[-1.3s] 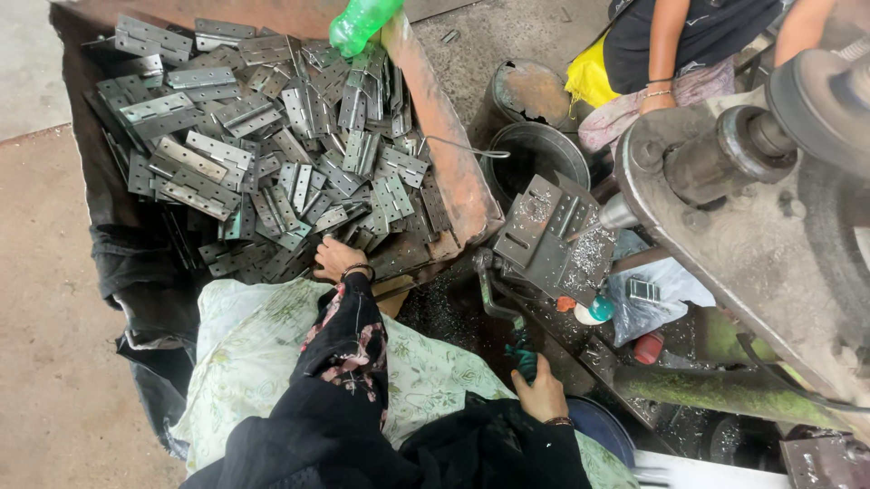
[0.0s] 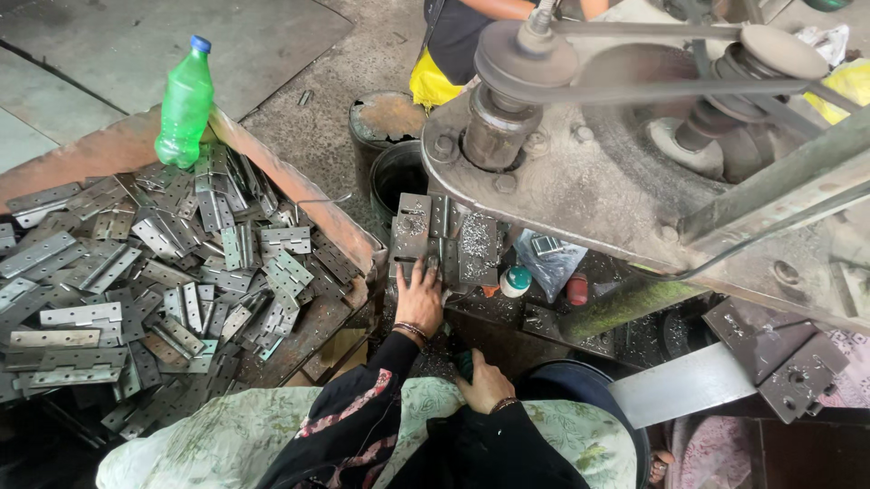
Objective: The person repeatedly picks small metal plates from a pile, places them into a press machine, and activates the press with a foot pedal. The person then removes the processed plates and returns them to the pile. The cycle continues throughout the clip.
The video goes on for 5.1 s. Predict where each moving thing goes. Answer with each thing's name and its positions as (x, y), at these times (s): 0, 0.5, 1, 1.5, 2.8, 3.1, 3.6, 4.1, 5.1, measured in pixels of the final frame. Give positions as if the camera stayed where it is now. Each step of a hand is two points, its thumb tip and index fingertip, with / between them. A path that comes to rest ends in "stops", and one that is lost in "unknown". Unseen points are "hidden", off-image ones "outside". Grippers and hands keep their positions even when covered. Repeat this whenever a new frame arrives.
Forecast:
small metal hinge plate: (440, 258) (445, 244) (446, 237) (446, 230) (442, 268) (440, 272) (450, 280) (443, 264) (444, 239)
crank lever with green grip: (464, 363) (464, 376) (468, 374) (468, 375) (465, 368) (463, 367) hidden hidden (461, 380)
left hand: (438, 295)/(437, 276) (438, 280)/(439, 262) (442, 267)/(441, 254) (441, 255)/(440, 243) (431, 306)/(434, 285) (430, 304)/(433, 287) (431, 276)/(426, 268) (435, 296)/(439, 266) (439, 267)/(439, 251)
right hand: (457, 380)/(478, 348) (458, 389)/(478, 357) (462, 390)/(483, 364) (463, 391)/(483, 364) (459, 379)/(478, 354) (455, 381)/(478, 353) (477, 298)/(483, 287) (455, 306)/(454, 282) (455, 388)/(475, 357)

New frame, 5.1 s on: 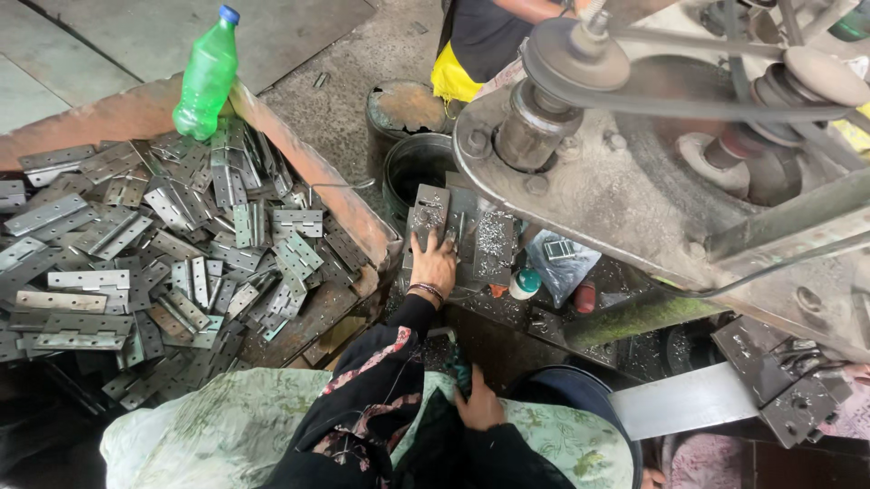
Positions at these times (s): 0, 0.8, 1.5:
small metal hinge plate: (458, 235) (460, 230) (414, 259)
crank lever with green grip: (462, 378) (473, 372) (483, 361)
left hand: (451, 263)/(451, 246) (453, 264)/(452, 253) (417, 265)/(412, 248)
right hand: (456, 384)/(478, 356) (464, 381)/(487, 354) (475, 376)/(495, 348)

